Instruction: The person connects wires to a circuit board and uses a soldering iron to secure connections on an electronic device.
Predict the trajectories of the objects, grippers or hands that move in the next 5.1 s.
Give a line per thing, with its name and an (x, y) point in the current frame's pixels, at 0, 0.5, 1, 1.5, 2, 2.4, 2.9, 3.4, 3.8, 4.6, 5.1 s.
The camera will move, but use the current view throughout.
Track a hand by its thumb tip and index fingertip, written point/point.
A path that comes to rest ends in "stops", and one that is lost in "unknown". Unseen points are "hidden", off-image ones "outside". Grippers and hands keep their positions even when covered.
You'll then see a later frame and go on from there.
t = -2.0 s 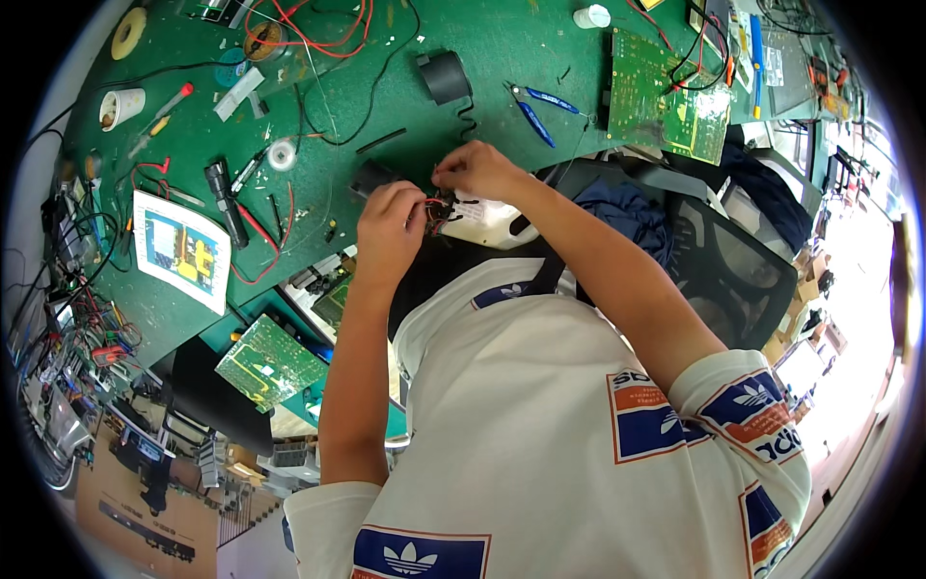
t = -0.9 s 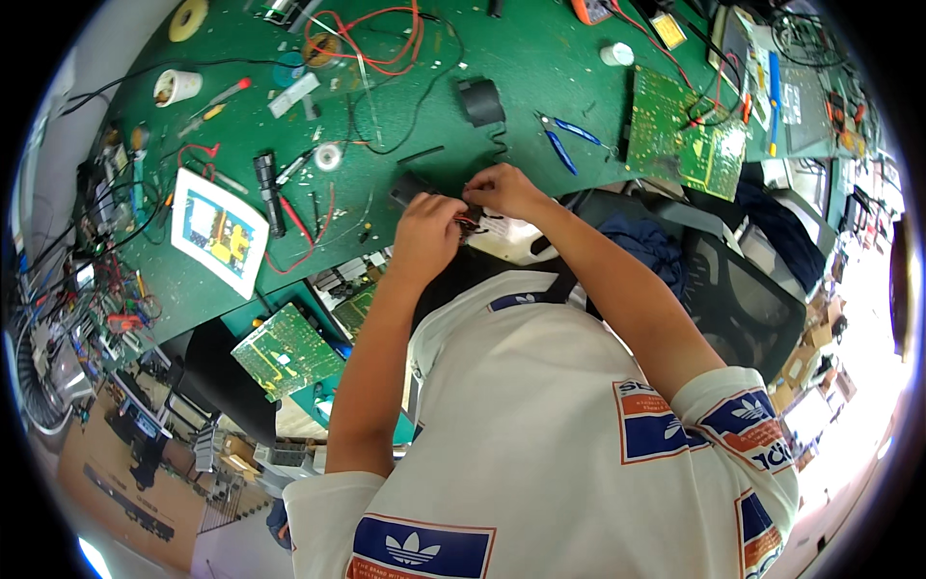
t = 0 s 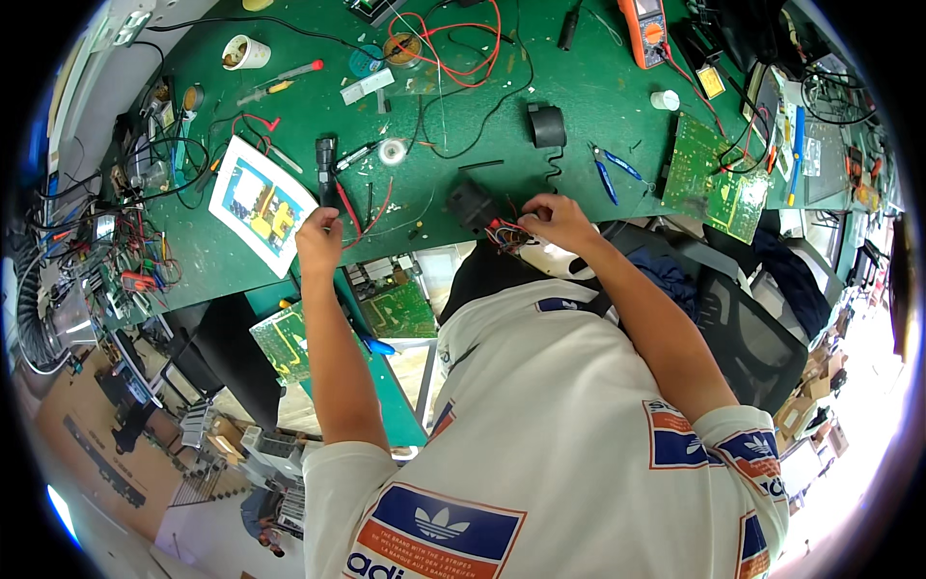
black heat-shrink tube: (480, 165) (491, 162) (496, 192) (497, 194) (496, 196) (497, 202) (505, 202) hidden hidden hidden hidden
left hand: (336, 219)/(334, 212) (483, 171)/(482, 162) (488, 176)/(491, 174) (485, 181)/(488, 175) (487, 183)/(488, 175) (494, 188)/(495, 181) (498, 192)/(501, 187) (501, 202)/(507, 198) (501, 208)/(507, 203) stops
right hand: (523, 224)/(530, 216) (521, 229)/(529, 217) (506, 212)/(505, 204) (504, 211)/(506, 207) (507, 213)/(506, 208) (506, 213)/(505, 209) (513, 216)/(510, 211) (517, 210)/(517, 210) (518, 208)/(521, 203) (519, 212)/(520, 208) (518, 214)/(516, 210)

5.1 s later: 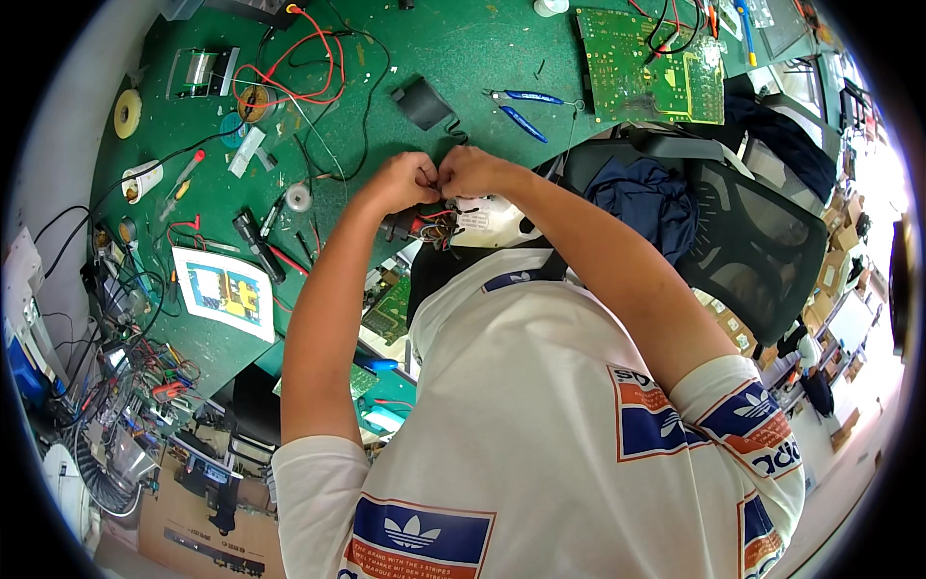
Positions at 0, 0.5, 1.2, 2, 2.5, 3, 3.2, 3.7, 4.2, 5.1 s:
left hand: (433, 201)/(430, 184) (429, 204)/(431, 194) (427, 206)/(430, 191) (415, 195)/(419, 175) (415, 197)/(421, 171) (414, 197)/(419, 178) (415, 197)/(420, 182) (414, 196)/(417, 183) (415, 198)/(420, 180) (400, 188)/(397, 179)

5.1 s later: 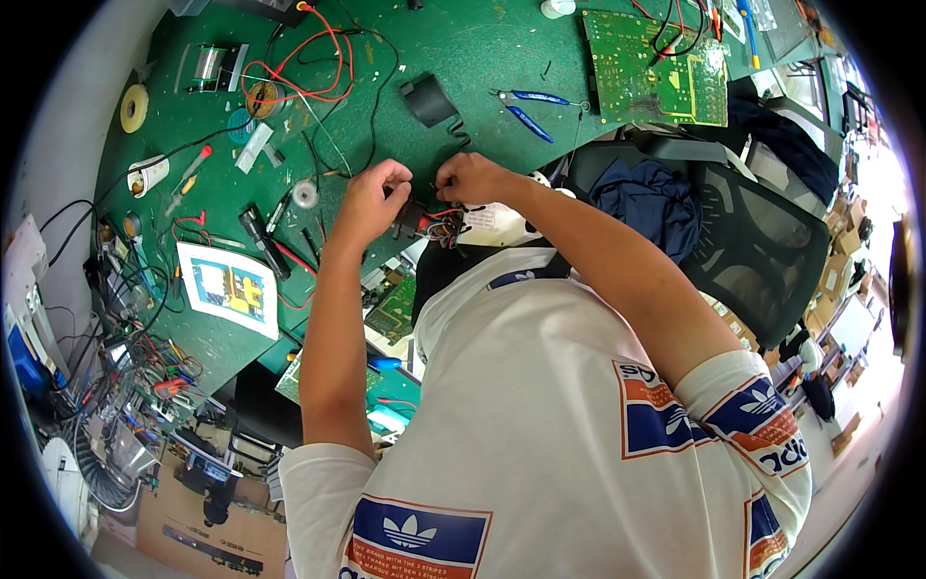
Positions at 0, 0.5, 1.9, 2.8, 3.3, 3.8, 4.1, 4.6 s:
left hand: (407, 186)/(405, 177) (407, 189)/(406, 180) (426, 194)/(432, 176) (419, 199)/(421, 183) (423, 195)/(425, 180) stops

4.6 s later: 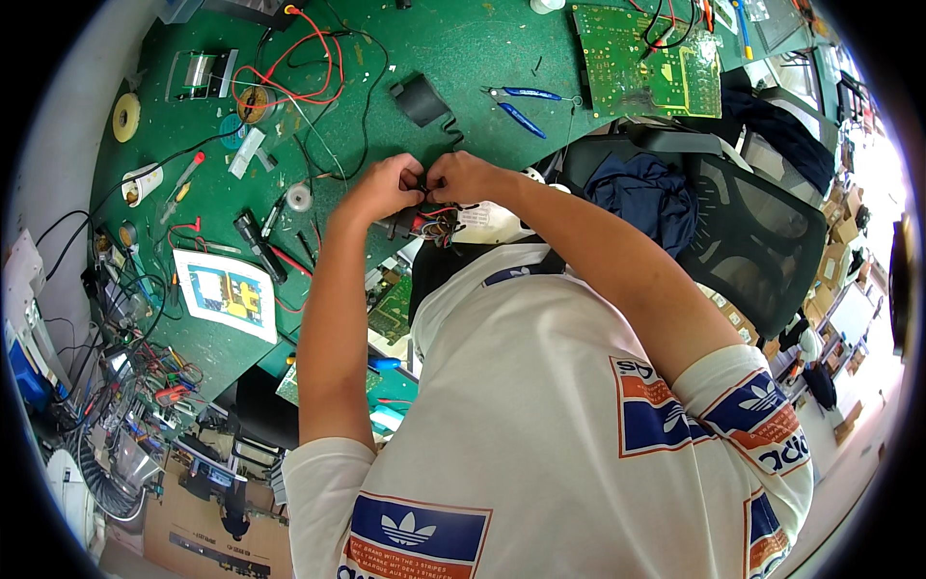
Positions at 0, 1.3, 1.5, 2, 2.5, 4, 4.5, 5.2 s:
left hand: (422, 190)/(417, 181) (417, 188)/(420, 158) (418, 192)/(418, 155) (419, 195)/(416, 190) (419, 193)/(417, 190) (417, 181)/(412, 166) (440, 211)/(442, 200) (420, 196)/(419, 189)

